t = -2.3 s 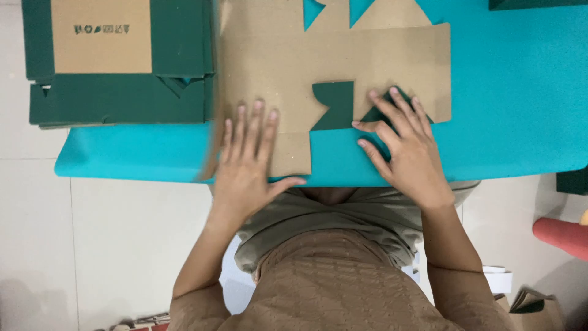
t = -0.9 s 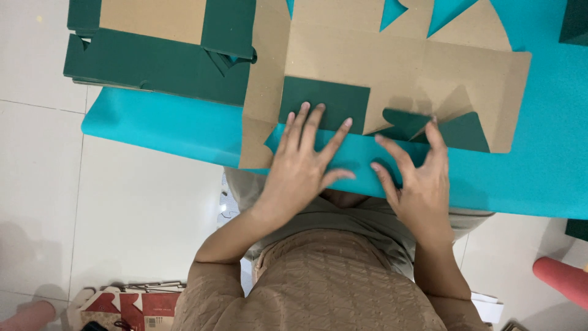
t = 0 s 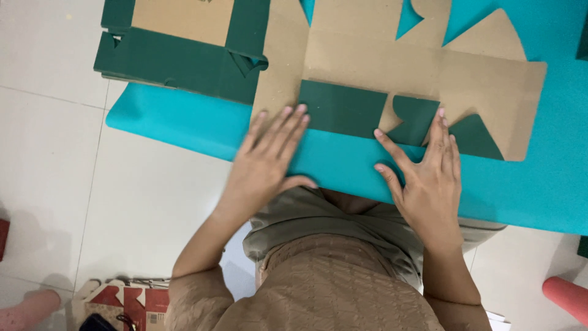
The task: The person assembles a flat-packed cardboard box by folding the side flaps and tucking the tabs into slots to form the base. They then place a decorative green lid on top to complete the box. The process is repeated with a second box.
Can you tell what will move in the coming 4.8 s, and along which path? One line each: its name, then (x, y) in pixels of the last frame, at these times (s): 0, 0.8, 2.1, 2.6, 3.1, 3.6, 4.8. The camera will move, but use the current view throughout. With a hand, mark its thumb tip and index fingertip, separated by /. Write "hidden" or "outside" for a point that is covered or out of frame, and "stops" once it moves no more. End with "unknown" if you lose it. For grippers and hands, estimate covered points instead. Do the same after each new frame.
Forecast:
green and brown cardboard box with hinged lid: (397, 81) (428, 88) (432, 92) (438, 88) (445, 84) (485, 84) (434, 68)
left hand: (322, 189)/(307, 116) (325, 107)/(305, 89) (360, 173)/(315, 116) (344, 151)/(302, 108) (389, 167)/(369, 120) (440, 183)/(444, 127) (323, 124)/(336, 125)
right hand: (378, 163)/(379, 130) (421, 169)/(423, 141) (425, 169)/(424, 145) (440, 174)/(443, 149) (556, 162)/outside (534, 190)/outside (510, 149)/(533, 123)

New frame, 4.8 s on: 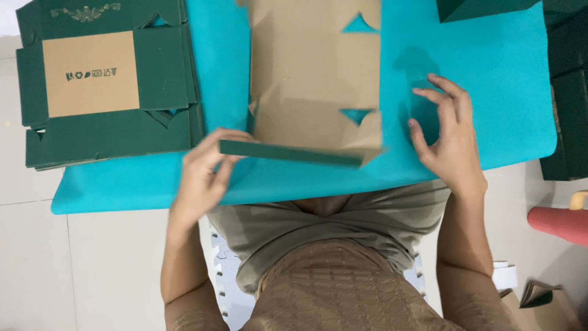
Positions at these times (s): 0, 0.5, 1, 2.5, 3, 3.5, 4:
green and brown cardboard box with hinged lid: (314, 74) (289, 67) (279, 49) (290, 70) (290, 70) (287, 68) (288, 74)
left hand: (240, 150)/(253, 147) (182, 13)/(193, 37) unknown
right hand: (412, 117)/(418, 91) (395, 71)/(389, 43) (388, 124)/(384, 66) (388, 117)/(382, 99) (390, 121)/(390, 98) (380, 119)/(371, 102) (379, 124)/(366, 107)

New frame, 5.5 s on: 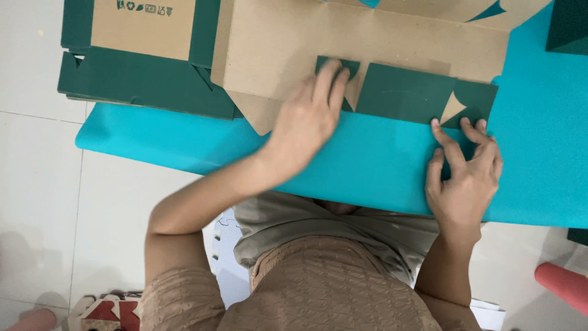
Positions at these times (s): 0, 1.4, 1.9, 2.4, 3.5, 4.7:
left hand: (335, 101)/(343, 70) (261, 91)/(254, 80) (307, 119)/(297, 78) (309, 133)/(279, 76) (394, 101)/(397, 90) (390, 119)/(388, 122)
right hand: (444, 150)/(435, 125) (445, 151)/(436, 127) (445, 152)/(435, 129) (446, 154)/(436, 130) (489, 131)/(488, 125) (437, 122)/(429, 120)

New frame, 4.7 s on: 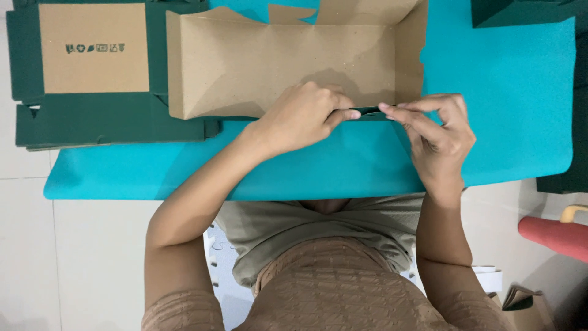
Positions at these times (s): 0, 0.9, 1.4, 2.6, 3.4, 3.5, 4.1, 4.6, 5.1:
green and brown cardboard box with hinged lid: (308, 64) (301, 74) (304, 73) (324, 69) (325, 67) (334, 71) (349, 68) (347, 62) (355, 68)
left hand: (352, 112)/(352, 116) (312, 133)/(316, 130) (328, 125)/(337, 122) (342, 137)/(357, 121) (295, 117)/(279, 78) (281, 89)/(286, 57) (328, 141)/(319, 119) (306, 121)/(302, 112) (318, 138)/(320, 130)
right hand: (394, 107)/(386, 106) (387, 118)/(382, 122) (382, 123)/(377, 125) (389, 119)/(386, 113) (399, 144)/(390, 104) (366, 169)/(369, 126) (383, 122)/(380, 92) (399, 104)/(406, 105) (394, 118)/(396, 117)

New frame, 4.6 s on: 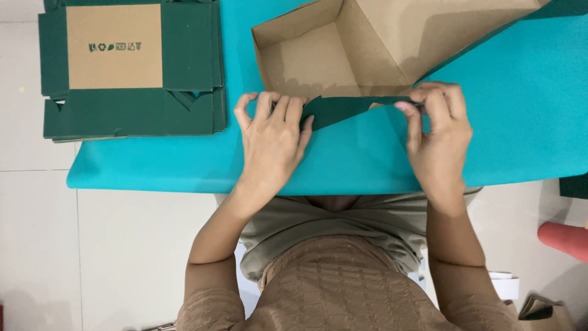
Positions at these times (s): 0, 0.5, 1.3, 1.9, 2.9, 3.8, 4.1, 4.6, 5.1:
green and brown cardboard box with hinged lid: (349, 55) (353, 62) (368, 63) (369, 65) (372, 71) (358, 77) (358, 77) (361, 76) (353, 85)
left hand: (308, 115)/(304, 105) (320, 131)/(322, 123) (335, 130)/(327, 131) (337, 131)/(328, 132) (338, 135)/(328, 132) (314, 145)/(309, 145) (327, 137)/(324, 142) (336, 140)/(339, 140) (291, 129)/(268, 92)
right hand: (401, 97)/(409, 98) (395, 111)/(398, 110) (391, 111)/(394, 110) (375, 120)/(374, 116) (375, 124)/(366, 123) (360, 133)/(361, 131) (359, 133)/(359, 133) (360, 136)/(356, 134) (406, 105)/(401, 99)

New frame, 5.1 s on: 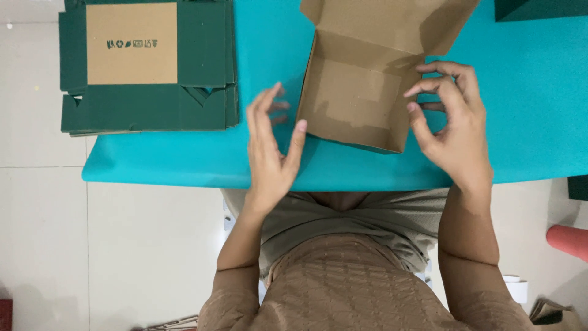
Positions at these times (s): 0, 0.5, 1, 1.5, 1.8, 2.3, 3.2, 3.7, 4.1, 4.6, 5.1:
green and brown cardboard box with hinged lid: (363, 78) (366, 82) (370, 83) (370, 87) (372, 101) (378, 103) (370, 105) (368, 107) (368, 104) (365, 105) (360, 106)
left hand: (301, 123)/(279, 86) (276, 59)/(262, 22) (280, 48)/(290, 23) (294, 62)/(303, 29) (286, 79)/(302, 50) (304, 126)/(304, 92) (304, 132)/(310, 99) (321, 158)/(310, 104) (322, 149)/(313, 106) (341, 166)/(322, 109) (344, 158)/(342, 123)
right hand: (413, 101)/(409, 95) (498, 24)/(511, 13) (480, 42)/(501, 23) (390, 52)/(508, 17) (449, 77)/(463, 50) (459, 131)/(438, 96) (439, 149)/(427, 115) (423, 165)/(418, 115) (417, 157)/(407, 127) (392, 165)/(402, 130) (388, 164)/(393, 140)

